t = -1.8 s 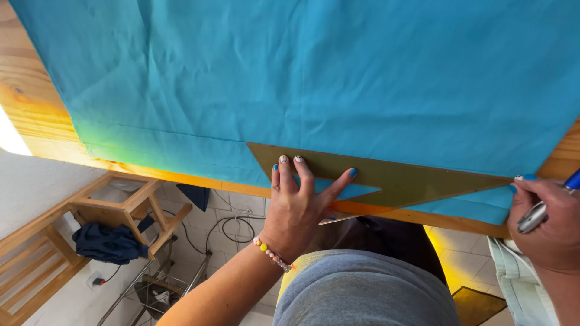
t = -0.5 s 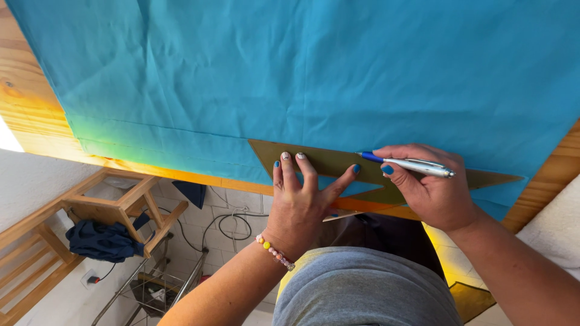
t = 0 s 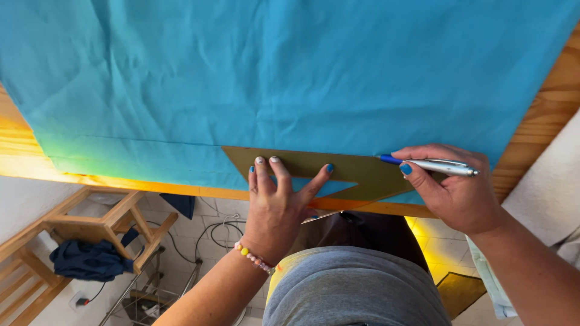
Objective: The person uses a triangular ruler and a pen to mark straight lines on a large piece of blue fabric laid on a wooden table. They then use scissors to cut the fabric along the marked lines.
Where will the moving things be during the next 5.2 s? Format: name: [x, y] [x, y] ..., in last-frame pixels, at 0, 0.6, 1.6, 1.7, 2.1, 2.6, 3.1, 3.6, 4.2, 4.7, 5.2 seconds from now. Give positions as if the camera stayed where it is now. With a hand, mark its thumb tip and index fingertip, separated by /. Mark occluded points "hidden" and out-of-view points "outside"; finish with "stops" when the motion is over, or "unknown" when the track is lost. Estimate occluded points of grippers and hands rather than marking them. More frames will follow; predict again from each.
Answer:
translucent triangular ruler: [343, 176] [342, 174] [345, 173] [345, 173] [345, 175] [345, 174] [346, 174] [346, 173] [345, 177] [338, 180] [332, 186]
blue and silver pen: [428, 165] [499, 178] [551, 187] [553, 188] [556, 191] [558, 193] [563, 196] [565, 197] [485, 181] [477, 171] [476, 174]
left hand: [318, 212]/[328, 168] [316, 213]/[330, 169] [319, 213]/[332, 169] [320, 213]/[331, 169] [319, 213]/[331, 170] [320, 211]/[331, 169] [320, 212]/[331, 170] [320, 212]/[331, 170] [318, 209]/[323, 170] [259, 218]/[238, 220] [284, 229]/[281, 227]
right hand: [405, 165]/[398, 157] [476, 174]/[468, 164] [527, 181]/[519, 169] [525, 181]/[520, 170] [528, 182]/[523, 172] [530, 184]/[527, 173] [537, 185]/[533, 175] [542, 184]/[535, 175] [457, 183]/[462, 176] [455, 177]/[452, 169] [449, 178]/[449, 170]

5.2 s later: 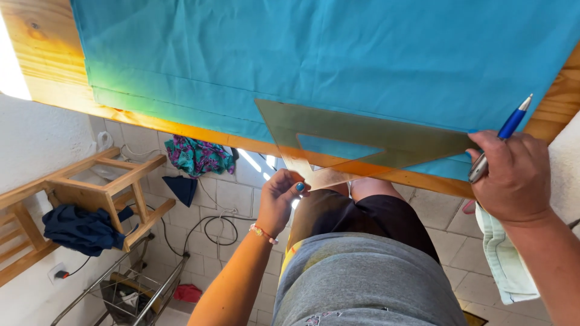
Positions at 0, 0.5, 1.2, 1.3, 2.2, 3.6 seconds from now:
translucent triangular ruler: [358, 145] [343, 188] [381, 142] [381, 126] [394, 109] [394, 109]
blue and silver pen: [500, 139] [475, 191] outside [576, 193] [546, 159] [538, 162]
left hand: [304, 185]/[301, 183] [292, 220]/[292, 218] [182, 156]/[238, 120] [253, 152]/[259, 104] [294, 125]/[307, 90] [300, 117]/[312, 91]
right hand: [473, 144]/[474, 135] [451, 198]/[451, 189] [540, 191]/[544, 192] [531, 175]/[524, 183] [507, 151]/[518, 148] [509, 157]/[510, 155]

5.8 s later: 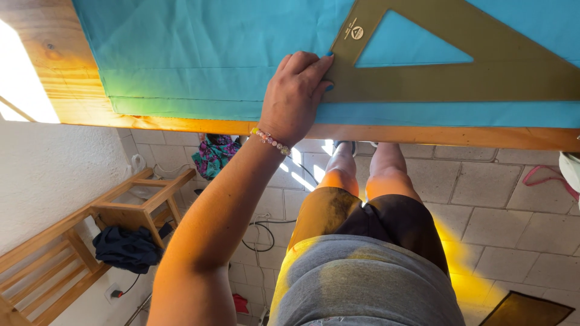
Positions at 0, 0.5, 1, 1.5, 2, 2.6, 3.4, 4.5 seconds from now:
blue and silver pen: hidden hidden outside outside outside outside hidden [421, 125]
left hand: [328, 80]/[331, 58] [331, 79]/[334, 55] [329, 78]/[345, 59] [326, 73]/[357, 73] [326, 73]/[357, 71] [354, 71]/[401, 82] [357, 75]/[417, 85] [365, 81]/[415, 86]

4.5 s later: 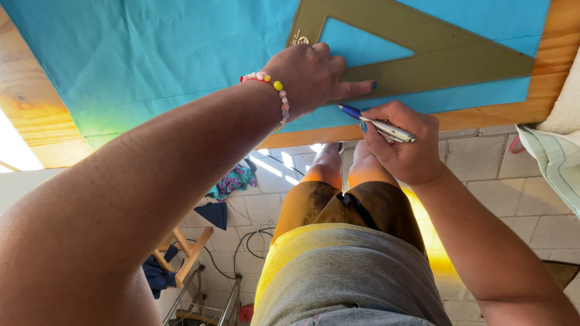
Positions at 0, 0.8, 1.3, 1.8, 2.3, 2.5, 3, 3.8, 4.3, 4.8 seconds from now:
translucent triangular ruler: [385, 50] [383, 50] [383, 50] [383, 52] [382, 49] [383, 47] [392, 47] [361, 59] [365, 68] [362, 65]
blue and silver pen: [376, 124] [457, 115] [534, 107] outside outside outside [430, 97] [423, 126] [298, 152] [291, 140]
left hand: [322, 88]/[370, 85] [319, 87]/[370, 85] [318, 85]/[368, 88] [315, 85]/[368, 87] [316, 84]/[368, 86] [319, 83]/[370, 85] [327, 82]/[373, 83] [309, 87]/[365, 82] [314, 85]/[369, 79] [319, 86]/[368, 81]
right hand: [367, 123]/[368, 118] [444, 113]/[444, 107] [521, 102]/[521, 96] [569, 94]/[572, 89] outside outside [415, 100]/[409, 89] [404, 128]/[409, 98] [291, 144]/[292, 137] [284, 134]/[282, 127]

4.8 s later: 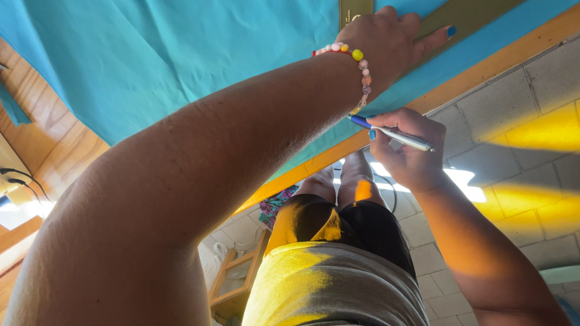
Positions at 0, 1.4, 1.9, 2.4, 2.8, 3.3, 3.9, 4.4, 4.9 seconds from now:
translucent triangular ruler: [435, 16] outside outside outside outside outside outside outside [451, 180]
blue and silver pen: [391, 133] [482, 86] outside outside outside outside outside outside outside
left hand: [389, 65]/[450, 29] [380, 71]/[449, 30] [385, 60]/[453, 29] [375, 56]/[444, 28] [360, 64]/[409, 32] [352, 67]/[380, 45] [338, 75]/[368, 13] [347, 96]/[360, 46] [334, 225]/[340, 221]
right hand: [379, 130]/[374, 124] [460, 78]/[463, 71] outside outside outside outside outside outside [540, 146]/[560, 128]

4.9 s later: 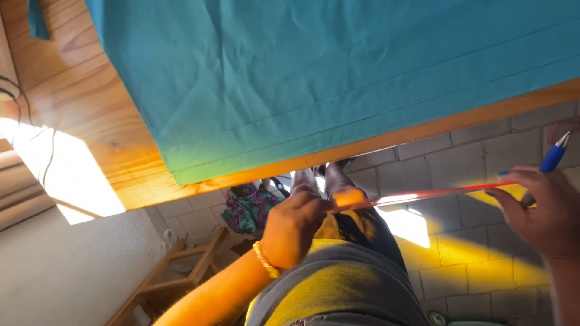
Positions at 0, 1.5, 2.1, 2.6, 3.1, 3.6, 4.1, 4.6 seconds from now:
translucent triangular ruler: [421, 195] [259, 117] [256, 119] [257, 119] [256, 119] [254, 119] stops
blue and silver pen: [546, 168] [361, 88] [369, 92] [375, 93] hidden hidden hidden hidden
left hand: [322, 209]/[329, 206] [194, 152]/[194, 139] [187, 154]/[191, 142] [189, 153]/[189, 139] [187, 153]/[188, 139] [185, 153]/[186, 138] [182, 154]/[184, 140] [179, 154]/[184, 139]
right hand: [487, 188]/[502, 176] [362, 115]/[345, 107] [366, 106]/[351, 108] [367, 108]/[355, 104] [368, 110]/[356, 103] [364, 109]/[353, 106] stops

